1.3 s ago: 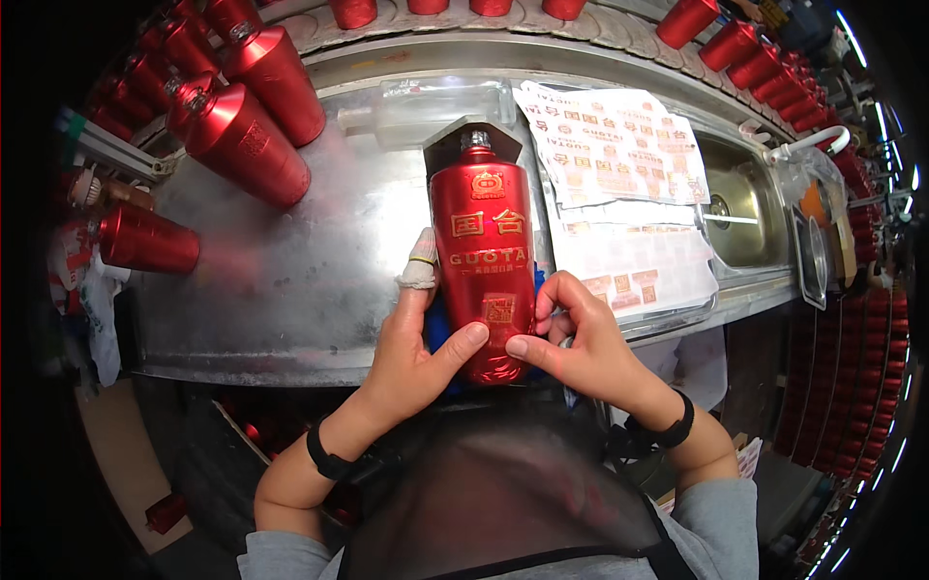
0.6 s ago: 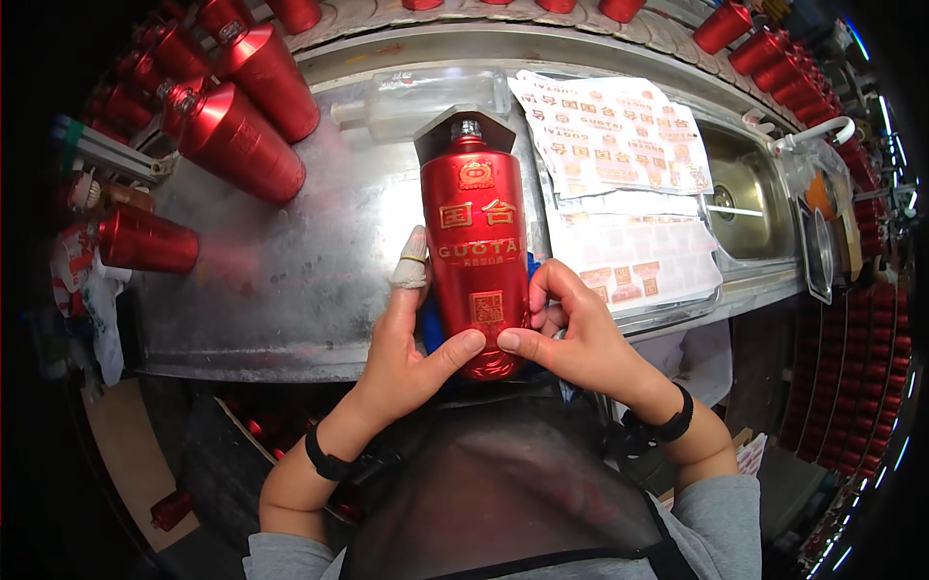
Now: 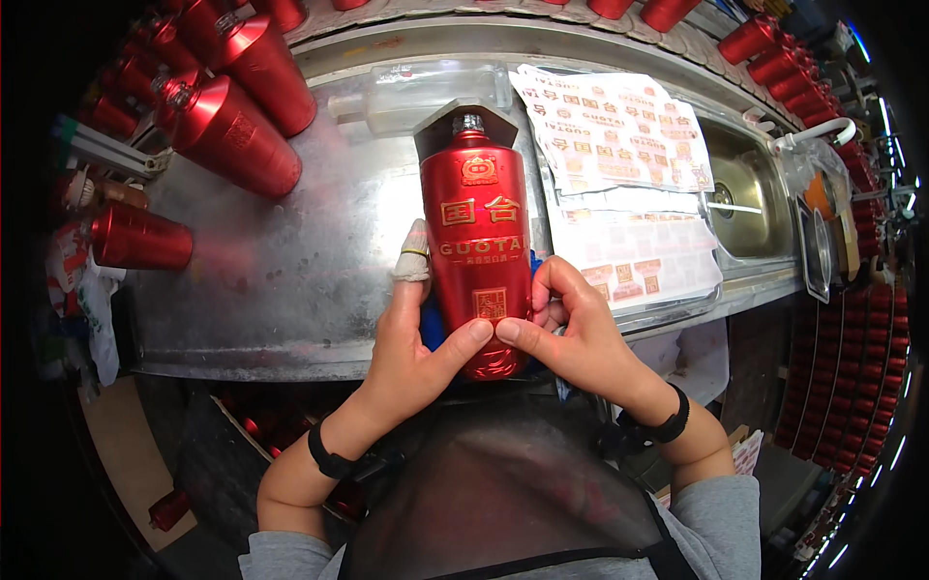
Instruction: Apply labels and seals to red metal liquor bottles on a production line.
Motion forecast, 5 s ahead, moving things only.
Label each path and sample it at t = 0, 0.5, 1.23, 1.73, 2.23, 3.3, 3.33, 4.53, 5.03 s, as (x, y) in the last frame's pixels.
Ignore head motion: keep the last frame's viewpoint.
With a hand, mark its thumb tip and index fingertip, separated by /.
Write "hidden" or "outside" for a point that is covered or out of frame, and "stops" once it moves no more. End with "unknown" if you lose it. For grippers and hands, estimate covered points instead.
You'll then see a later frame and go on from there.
dark blue squeegee scraper: hidden hidden hidden hidden hidden (526, 297) (546, 274) (453, 398) (595, 312)
right hand: (497, 329)/(542, 306) (499, 338)/(540, 309) (501, 326)/(541, 307) (499, 302)/(544, 301) (521, 320)/(542, 315) (517, 304)/(522, 280) (526, 292)/(533, 269) (481, 410)/(457, 400) (577, 298)/(596, 286)

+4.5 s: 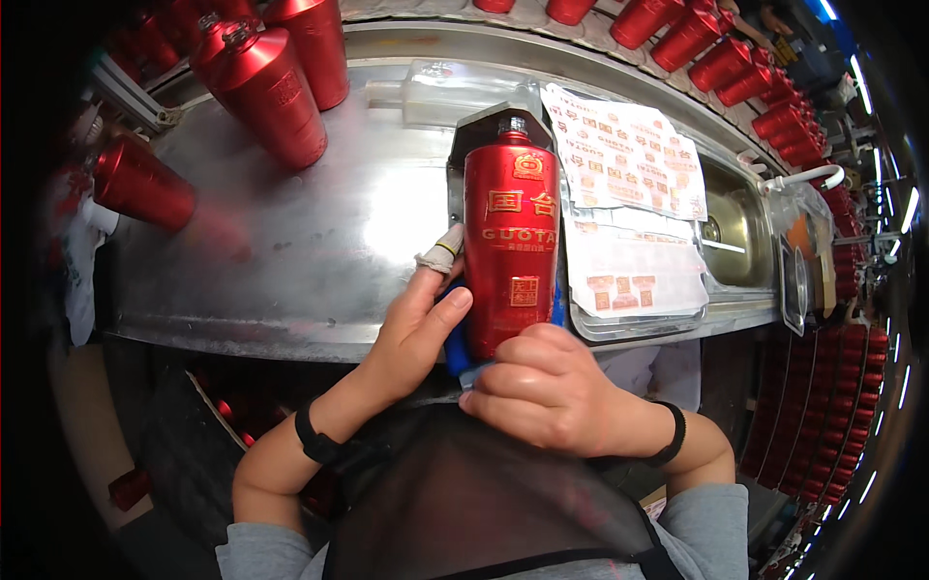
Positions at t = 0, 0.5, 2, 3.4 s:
red liquor bottle with gold lettering: (511, 239) (505, 234) (494, 229) (501, 234)
dark blue squeegee scraper: (473, 378) (603, 309) (573, 325) (589, 308)
left hand: (466, 292)/(455, 227) (498, 345)/(488, 262) (475, 363)/(471, 315) (435, 185)/(445, 163)
right hand: (498, 394)/(480, 379) (588, 295)/(605, 286) (556, 325)/(572, 309) (593, 309)/(591, 289)

